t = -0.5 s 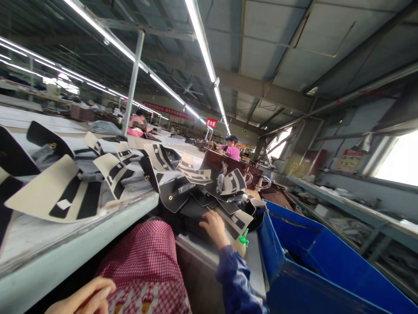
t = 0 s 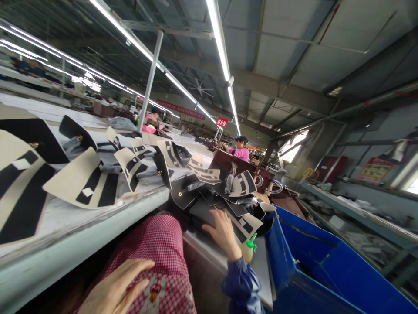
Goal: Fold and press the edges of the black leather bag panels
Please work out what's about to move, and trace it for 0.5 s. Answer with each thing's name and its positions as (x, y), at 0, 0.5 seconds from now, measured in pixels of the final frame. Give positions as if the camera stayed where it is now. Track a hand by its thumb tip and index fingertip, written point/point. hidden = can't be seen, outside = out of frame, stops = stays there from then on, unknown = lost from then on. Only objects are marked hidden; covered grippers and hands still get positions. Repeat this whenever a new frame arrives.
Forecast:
left hand: (148, 279)/(154, 264) (142, 283)/(149, 284)
right hand: (205, 225)/(206, 218) (211, 217)/(214, 218)

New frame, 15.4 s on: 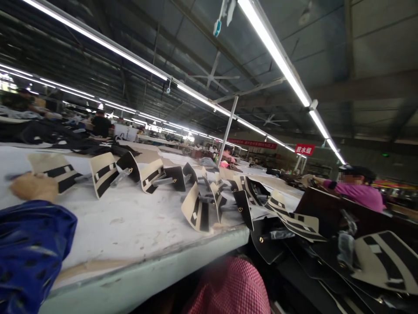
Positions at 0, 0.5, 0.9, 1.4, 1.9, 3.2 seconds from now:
beige panel with black stripes: hidden hidden outside (235, 297) (241, 305) outside

